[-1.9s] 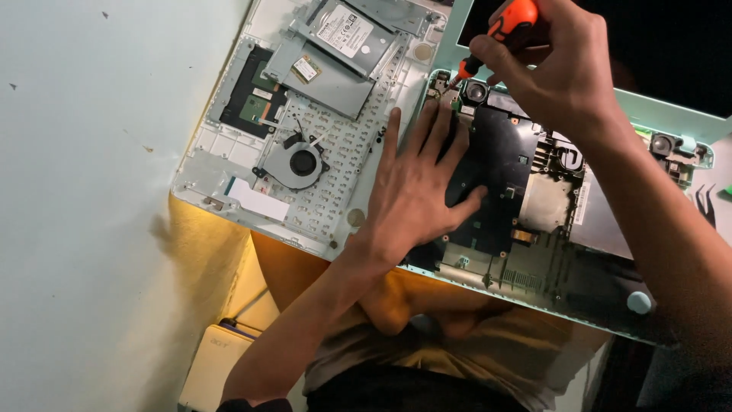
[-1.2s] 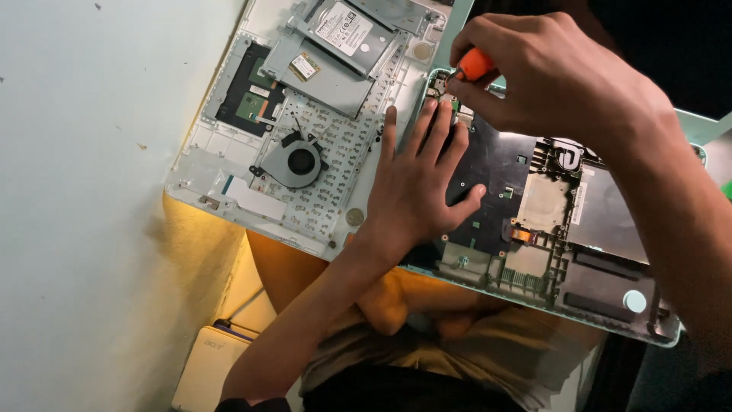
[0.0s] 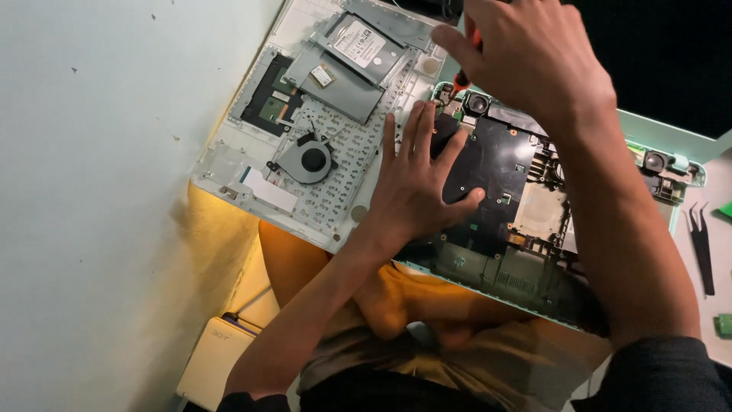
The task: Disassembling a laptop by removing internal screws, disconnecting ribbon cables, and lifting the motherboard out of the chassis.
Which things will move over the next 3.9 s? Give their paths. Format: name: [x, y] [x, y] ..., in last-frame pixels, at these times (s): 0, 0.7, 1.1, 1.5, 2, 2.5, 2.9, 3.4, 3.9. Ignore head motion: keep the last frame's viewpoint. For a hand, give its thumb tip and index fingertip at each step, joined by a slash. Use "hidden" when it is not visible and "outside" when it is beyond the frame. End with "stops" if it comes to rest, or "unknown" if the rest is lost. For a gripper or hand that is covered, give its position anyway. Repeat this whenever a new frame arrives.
orange and black screwdriver: [469, 55] [472, 60] [475, 54] [468, 53] [467, 69] [476, 65] [475, 70] [479, 48] [487, 40]
left hand: [478, 192]/[462, 128] [481, 194]/[444, 115] [482, 191]/[445, 119] [480, 189]/[442, 120] [471, 170]/[447, 125] [466, 136]/[454, 102] [460, 136]/[452, 103] [446, 114]/[444, 108] [439, 103]/[436, 99]
right hand: [446, 44]/[478, 36] [447, 56]/[484, 39] [463, 75]/[471, 37] [438, 58]/[483, 36] [463, 80]/[469, 57] [467, 63]/[488, 49] [468, 74]/[481, 56] [474, 48]/[483, 32] [478, 38]/[490, 19]

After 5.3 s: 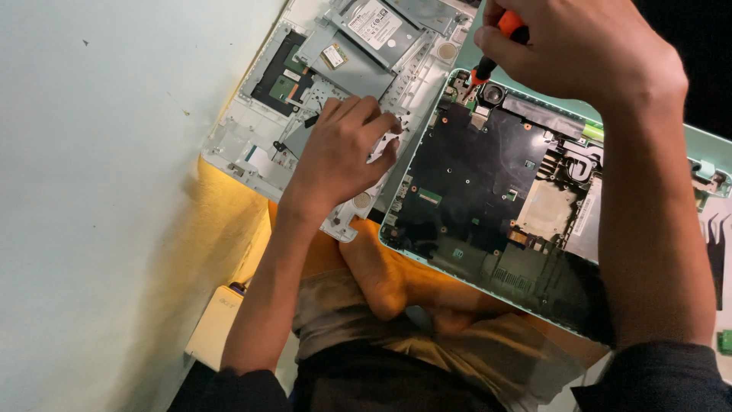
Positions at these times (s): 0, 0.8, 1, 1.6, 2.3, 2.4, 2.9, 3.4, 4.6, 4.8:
orange and black screwdriver: [500, 38] [498, 43] [497, 42] [492, 56] [481, 53] [480, 77] [493, 42] [491, 49] [484, 44] [483, 42]
left hand: [393, 142]/[395, 130] [452, 139]/[457, 98] [451, 139]/[454, 97] [452, 140]/[455, 100] [457, 127]/[461, 74] [455, 128]/[459, 84] [455, 131]/[457, 94] stops
right hand: [498, 39]/[508, 23] [495, 38]/[508, 25] [495, 33]/[509, 17] [478, 49]/[505, 48] [475, 52]/[492, 41] [466, 34]/[500, 41] [469, 57]/[508, 30] [485, 61]/[502, 37] [476, 60]/[494, 22] [463, 58]/[494, 19]

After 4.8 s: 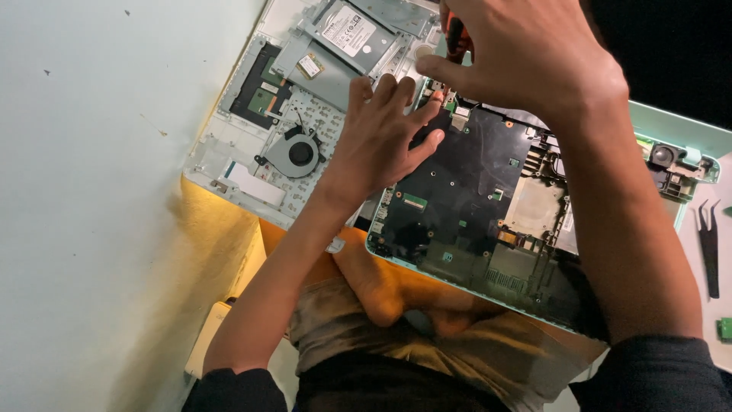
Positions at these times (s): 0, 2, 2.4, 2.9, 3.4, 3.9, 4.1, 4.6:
orange and black screwdriver: [455, 44] hidden [636, 92] [587, 226] [616, 252] stops
left hand: [439, 130]/[435, 97] [506, 240]/[500, 181] [485, 264]/[482, 201] [483, 267]/[468, 203] [482, 266]/[457, 205] [488, 266]/[449, 213] [485, 264]/[450, 215] [476, 262]/[455, 203]

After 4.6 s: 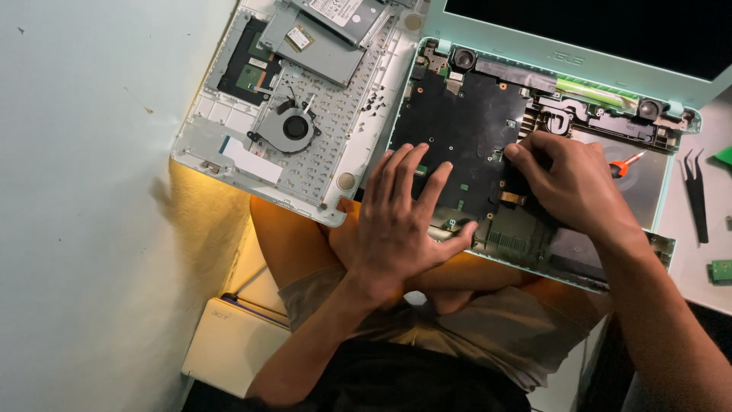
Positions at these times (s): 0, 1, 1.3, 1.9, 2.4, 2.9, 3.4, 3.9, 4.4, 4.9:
left hand: [470, 221]/[445, 162] [463, 214]/[453, 166] [469, 218]/[458, 165] [461, 214]/[471, 185] [461, 209]/[470, 203] [461, 209]/[470, 203] [455, 209]/[468, 201] [459, 205]/[473, 193] [427, 68]/[442, 53] [425, 48]/[410, 63]
right hand: [512, 151]/[520, 170] [637, 113]/[637, 104] [647, 98]/[656, 101] [630, 99]/[643, 92] [632, 94]/[644, 83] [626, 88]/[629, 84] [609, 96]/[617, 80] [614, 97]/[614, 72] [601, 97]/[606, 80] [600, 99]/[605, 82]

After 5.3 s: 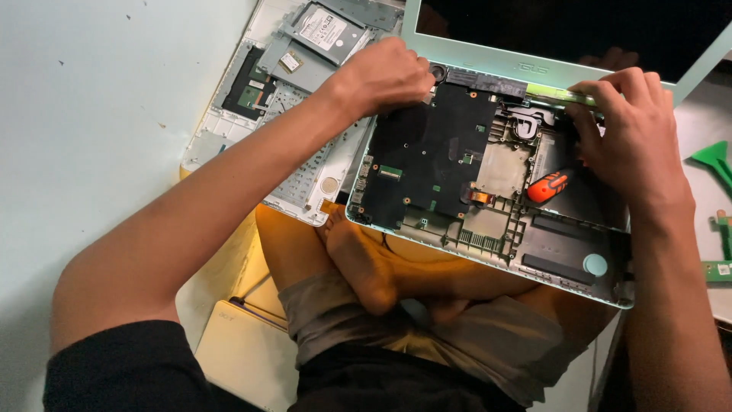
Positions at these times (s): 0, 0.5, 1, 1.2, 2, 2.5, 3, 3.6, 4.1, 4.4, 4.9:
black laptop motherboard: [424, 151] [424, 151] [424, 151] [424, 151] [419, 154] [416, 151] [422, 152] [425, 149] [429, 148] [441, 133] [430, 108]
left hand: [408, 74]/[400, 84] [407, 70]/[396, 80] [413, 72]/[395, 80] [415, 73]/[396, 80] [397, 211]/[400, 185] [403, 215]/[408, 195] [386, 206]/[400, 190] [382, 200]/[399, 187] [390, 190]/[403, 180] [402, 147]/[409, 124] [400, 110]/[406, 94]

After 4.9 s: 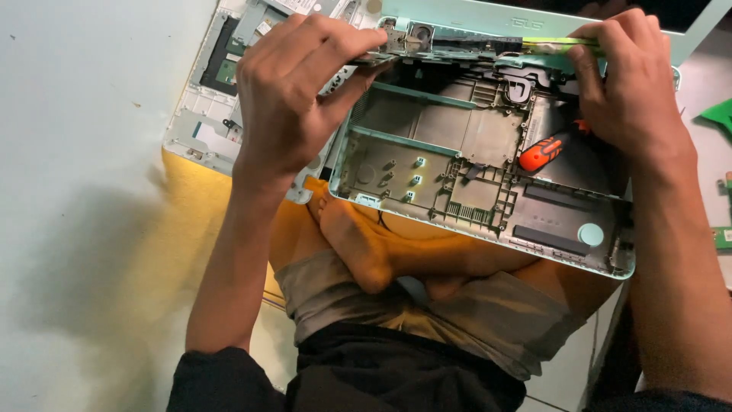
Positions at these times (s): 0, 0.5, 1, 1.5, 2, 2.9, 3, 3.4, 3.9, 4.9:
black laptop motherboard: [409, 56] [414, 110] [414, 112] [405, 68] [407, 76] [407, 115] [409, 116] [414, 113] [405, 120] [405, 114]
left hand: [379, 61]/[382, 40] [376, 163]/[386, 164] [377, 169]/[382, 168] [353, 89]/[353, 75] [360, 96]/[360, 92] [368, 166]/[370, 181] [370, 169]/[372, 186] [373, 177]/[371, 157] [388, 189]/[370, 128] [383, 176]/[349, 98]
right hand: [575, 52]/[579, 37] [577, 57]/[579, 36] [590, 50]/[592, 27] [597, 26]/[589, 24] [556, 65]/[569, 40] [557, 56]/[567, 27] [559, 56]/[568, 27] [559, 57]/[569, 29] [561, 59]/[575, 30] [562, 62]/[577, 34]

